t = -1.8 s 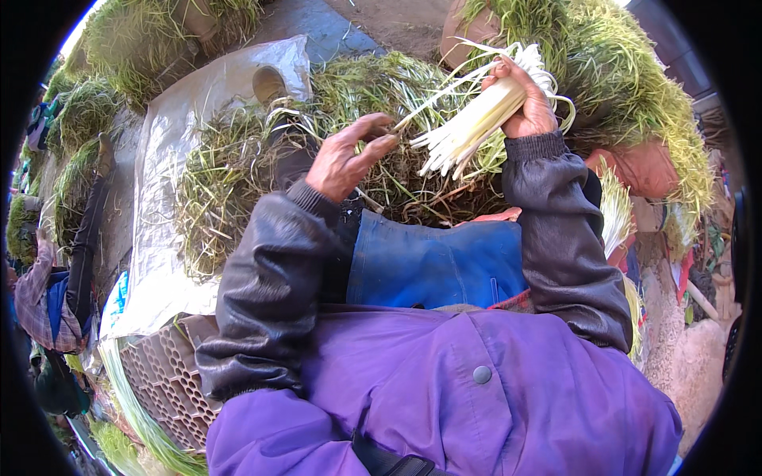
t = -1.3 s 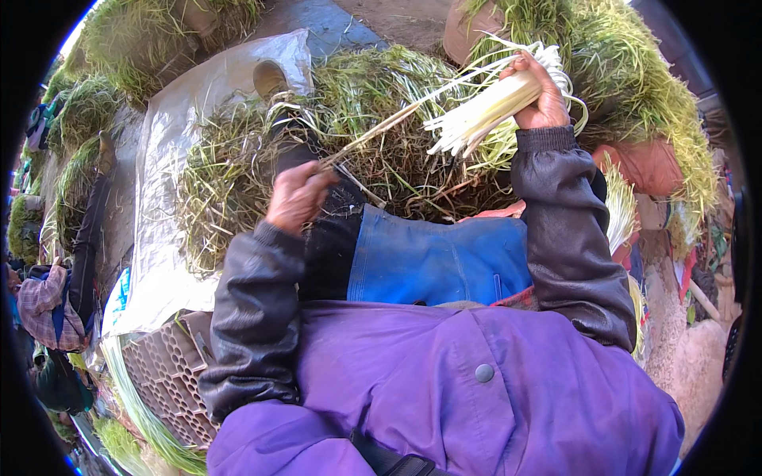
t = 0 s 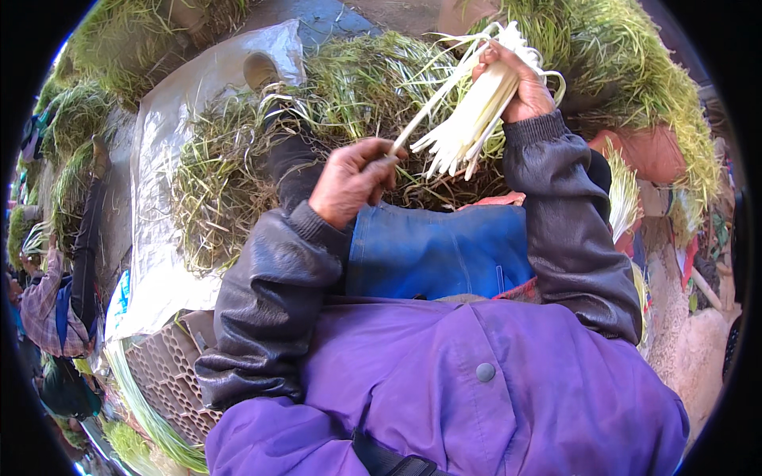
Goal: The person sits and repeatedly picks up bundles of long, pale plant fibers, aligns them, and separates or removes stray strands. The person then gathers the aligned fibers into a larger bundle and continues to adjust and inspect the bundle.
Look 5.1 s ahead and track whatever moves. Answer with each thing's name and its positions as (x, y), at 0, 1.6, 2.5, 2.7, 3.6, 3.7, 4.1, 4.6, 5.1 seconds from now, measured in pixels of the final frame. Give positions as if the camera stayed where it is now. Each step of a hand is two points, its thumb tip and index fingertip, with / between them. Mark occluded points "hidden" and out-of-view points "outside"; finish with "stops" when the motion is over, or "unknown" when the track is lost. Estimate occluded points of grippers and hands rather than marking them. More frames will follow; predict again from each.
bundle of long pale stalks: (482, 105) (540, 74) (605, 87) (610, 103) (590, 138) (589, 136) (584, 126) (580, 121) (596, 126)
long dry brown stalk: hidden hidden hidden hidden (460, 124) (460, 124) (424, 94) (406, 135) (457, 77)
left hand: (389, 149)/(401, 142) (420, 145)/(409, 136) (354, 173)/(349, 158) (321, 148)/(316, 140) (442, 155)/(441, 146) (442, 153)/(442, 146) (397, 101)/(398, 106) (338, 162)/(340, 169) outside
right hand: (501, 50)/(483, 43) (578, 49)/(574, 45) (651, 54)/(645, 48) (664, 66)/(654, 59) (631, 91)/(620, 90) unknown

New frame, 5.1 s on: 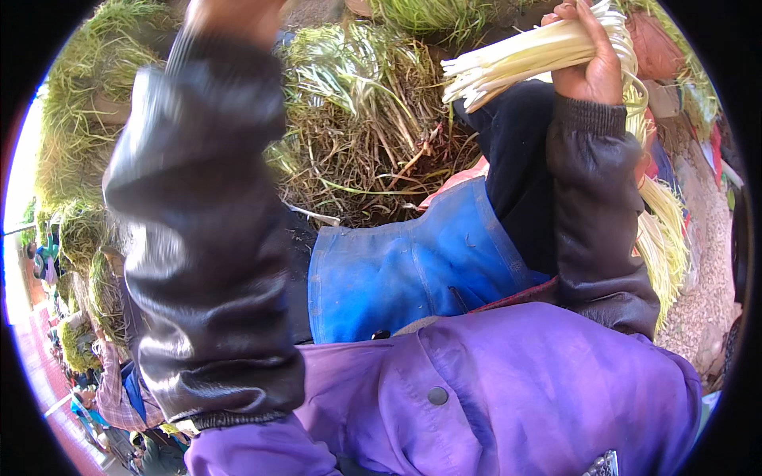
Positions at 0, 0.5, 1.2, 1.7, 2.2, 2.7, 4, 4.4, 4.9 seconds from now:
bundle of long pale stalks: (542, 50) (547, 58) (587, 30) (612, 18) outside (283, 272) (286, 282) (292, 267) (293, 264)
long dry brown stalk: (322, 88) (355, 7) hidden hidden hidden hidden hidden hidden hidden
left hand: outside (365, 17)/outside (343, 301)/(342, 283) (293, 294)/(292, 277) (332, 357)/(342, 334) (304, 294)/(266, 259) (262, 314)/(253, 312) (216, 344)/(213, 346) (198, 358)/(176, 345)
right hand: (586, 7)/(576, 3) (584, 20)/(588, 13) (632, 4)/(626, 4) unknown

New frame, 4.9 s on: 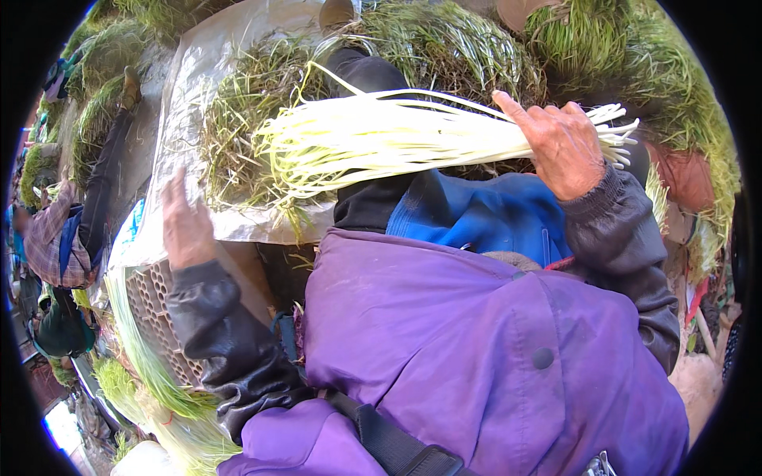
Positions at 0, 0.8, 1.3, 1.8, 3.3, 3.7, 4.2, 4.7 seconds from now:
bundle of long pale stalks: (429, 136) (438, 75) (414, 103) (416, 100) (450, 105) (446, 101) (440, 107) (434, 114)
left hand: (195, 197)/(180, 165) (333, 98)/(333, 68) (317, 203)/(332, 167) (353, 122)/(360, 102) (462, 143)/(464, 52) (457, 122)/(467, 67) (445, 117)/(458, 77) (476, 140)/(476, 88)
right hand: (543, 133)/(501, 89) (549, 78)/(535, 56) (496, 92)/(463, 64) (498, 98)/(463, 68) (482, 105)/(471, 82) (478, 116)/(477, 108) (491, 108)/(480, 85) (494, 106)/(498, 107)

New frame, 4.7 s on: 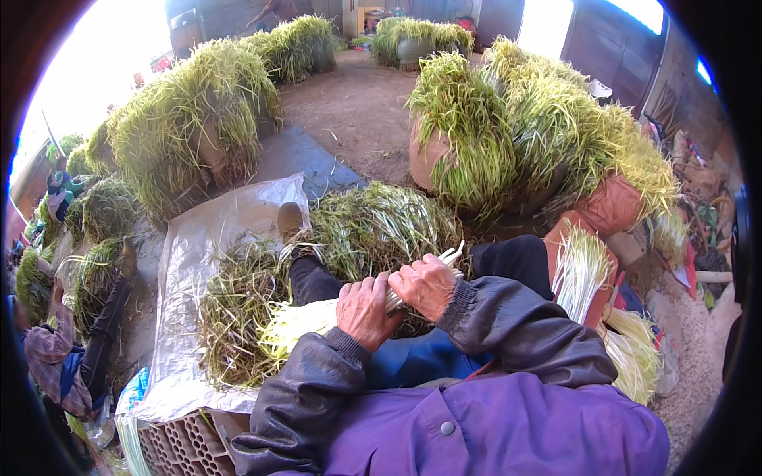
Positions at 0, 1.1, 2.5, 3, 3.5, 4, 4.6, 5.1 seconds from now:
bundle of long pale stalks: (363, 303) (375, 309) (386, 310) (386, 310) (392, 313) (395, 308) stops
left hand: (397, 311)/(385, 276) (383, 306)/(383, 301) (382, 309)/(383, 302) (382, 311)/(386, 287) (389, 319)/(399, 278) (393, 312)/(399, 292) (394, 313)/(397, 287) (400, 311)/(399, 284)
right hand: (401, 284)/(404, 283) (416, 298)/(415, 288) (461, 255)/(458, 254) (453, 280)/(449, 274) (450, 285)/(443, 281) (444, 271)/(431, 267) (426, 306)/(414, 278) (423, 295)/(412, 250)

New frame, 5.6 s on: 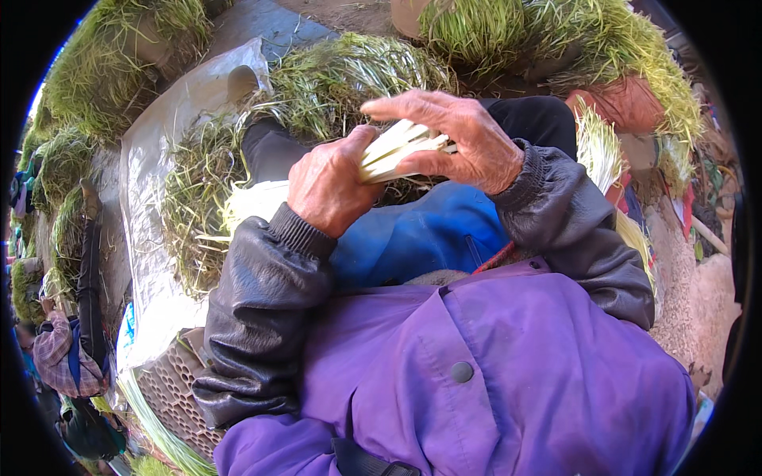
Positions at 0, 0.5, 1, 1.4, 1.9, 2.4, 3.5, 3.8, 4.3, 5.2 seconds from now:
left hand: (377, 174)/(376, 141) (377, 175)/(374, 151) (374, 177)/(370, 159) (375, 182)/(373, 163) (380, 178)/(375, 150) (380, 182)/(380, 139) (370, 192)/(381, 153) (369, 188)/(381, 154) (371, 191)/(380, 156) (371, 194)/(373, 164)
right hand: (407, 156)/(383, 83) (452, 136)/(444, 124) (441, 130)/(431, 117) (476, 129)/(448, 109) (417, 144)/(413, 134) (410, 147)/(400, 132) (429, 135)/(426, 114) (434, 115)/(433, 93) (401, 148)/(403, 120) (407, 117)/(396, 105)

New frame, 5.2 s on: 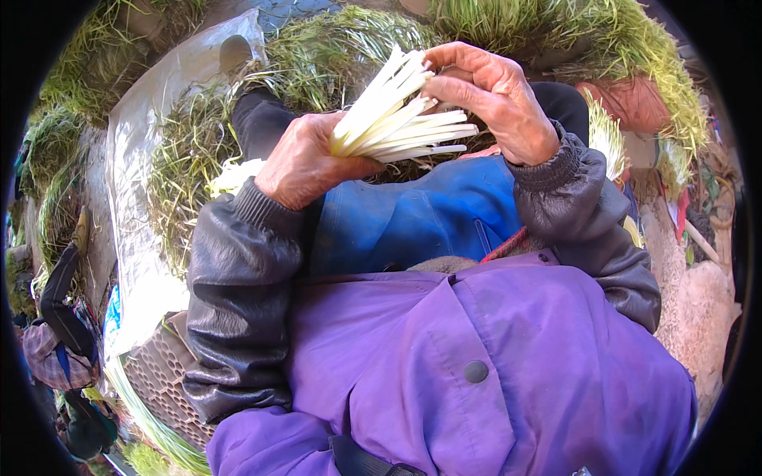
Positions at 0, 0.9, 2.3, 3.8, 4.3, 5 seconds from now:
bundle of long pale stalks: (369, 127) (369, 134) (327, 92) (327, 102) (340, 112) (350, 108)
left hand: (377, 169)/(380, 137) (379, 175)/(384, 136) (347, 123)/(353, 93) (341, 141)/(346, 119) (353, 159)/(358, 130) (355, 139)/(353, 122)
right hand: (427, 87)/(413, 73) (430, 104)/(408, 59) (393, 106)/(383, 88) (391, 114)/(384, 98) (402, 114)/(385, 75) (409, 23)/outside

